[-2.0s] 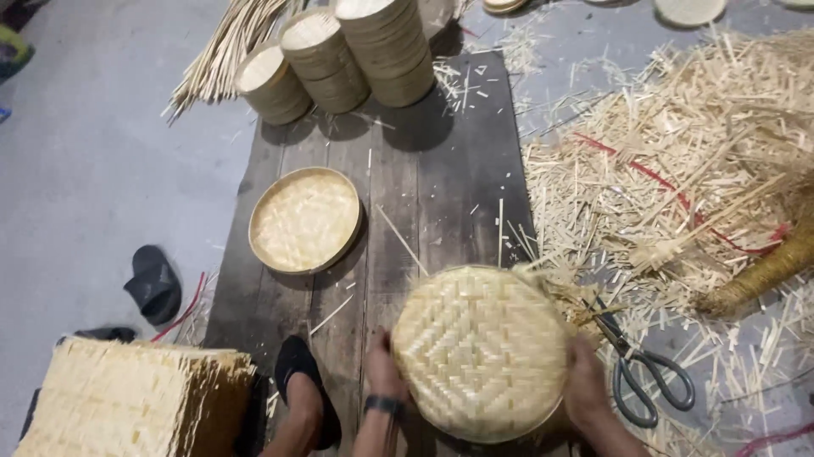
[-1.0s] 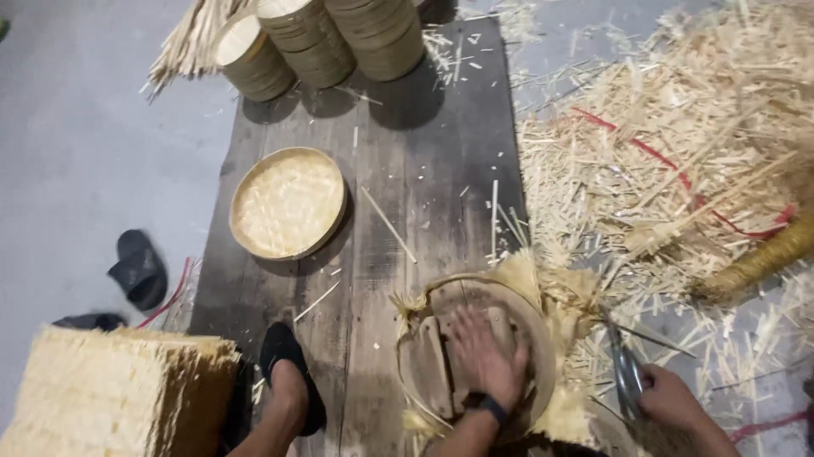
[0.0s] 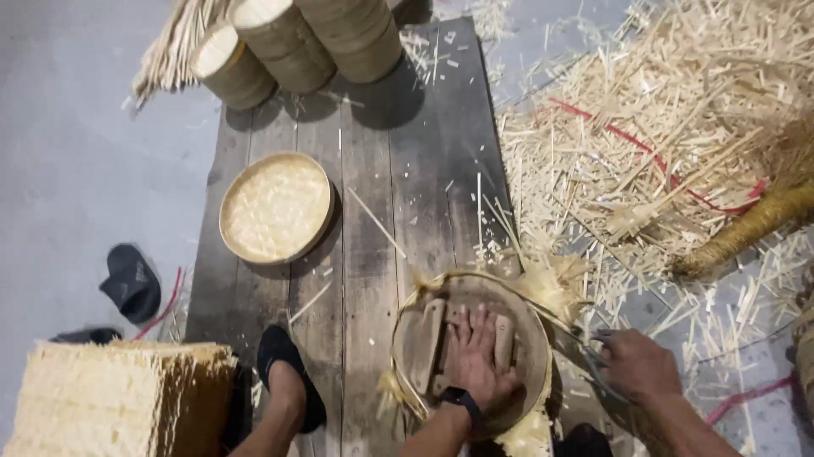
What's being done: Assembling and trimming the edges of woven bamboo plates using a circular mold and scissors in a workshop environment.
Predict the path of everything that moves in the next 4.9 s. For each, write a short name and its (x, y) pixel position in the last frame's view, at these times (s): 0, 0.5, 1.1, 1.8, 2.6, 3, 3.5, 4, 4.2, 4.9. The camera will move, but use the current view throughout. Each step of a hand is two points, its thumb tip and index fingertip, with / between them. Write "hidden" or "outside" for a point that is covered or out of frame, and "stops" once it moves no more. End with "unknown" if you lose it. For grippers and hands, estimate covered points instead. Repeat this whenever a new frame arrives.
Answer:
round woven bamboo plate: (471, 354) (472, 355) (471, 361) (467, 360) (470, 366) (462, 369) (463, 370) (464, 366) (462, 367) (458, 360)
round wooden mold with handles: (469, 353) (471, 354) (469, 359) (465, 357) (469, 365) (460, 367) (460, 369) (462, 363) (460, 364) (457, 358)
large metal scissors: (588, 352) (584, 333) (546, 318) (574, 336) (545, 322) (550, 329) (551, 334) (561, 356) (559, 356) (562, 339)
left hand: (513, 364)/(484, 305) (505, 393)/(504, 328) (492, 409)/(511, 349) (516, 397)/(475, 338) (487, 415)/(484, 352) (515, 343)/(450, 316) (513, 372)/(461, 319) (509, 391)/(476, 322) (508, 391)/(475, 322) (496, 401)/(483, 327)
right hand: (596, 355)/(596, 335) (583, 346)/(601, 340) (559, 334)/(578, 323) (582, 346)/(585, 330) (566, 336)/(569, 318) (553, 340)/(571, 314) (550, 332)/(564, 318) (562, 358)/(586, 333) (572, 372)/(588, 363) (554, 347)/(574, 336)

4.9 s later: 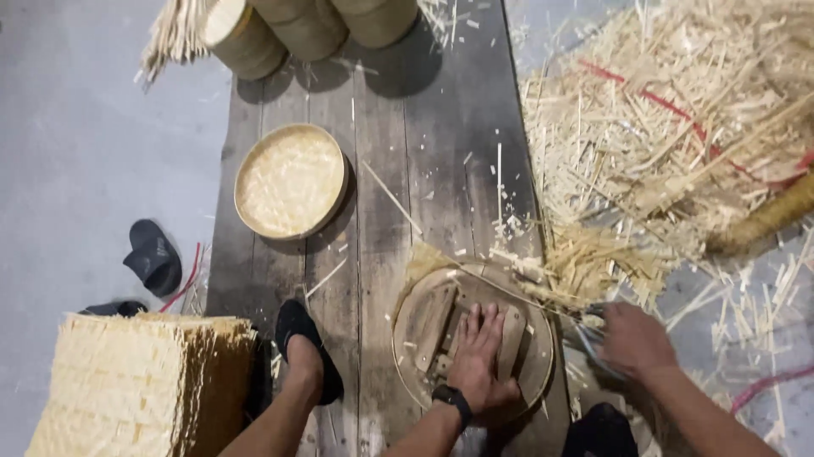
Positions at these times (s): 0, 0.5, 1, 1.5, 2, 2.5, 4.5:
round woven bamboo plate: (473, 345) (470, 350) (478, 350) (485, 346) (489, 345) (485, 349) (492, 335)
round wooden mold with handles: (472, 343) (469, 349) (475, 348) (483, 346) (487, 345) (484, 348) (490, 336)
large metal scissors: (580, 325) (576, 319) (572, 317) (564, 311) (563, 305) (563, 304) (651, 304)
left hand: (512, 386)/(498, 312) (528, 331)/(468, 313) (542, 368)/(486, 323) (538, 390)/(498, 328) (517, 397)/(513, 340) (494, 412)/(510, 351) (451, 394)/(446, 388)
right hand: (573, 332)/(594, 321) (591, 334)/(604, 310) (589, 338)/(600, 313) (574, 323)/(588, 298) (586, 328)/(599, 297) (582, 317)/(587, 301) (561, 371)/(564, 376)

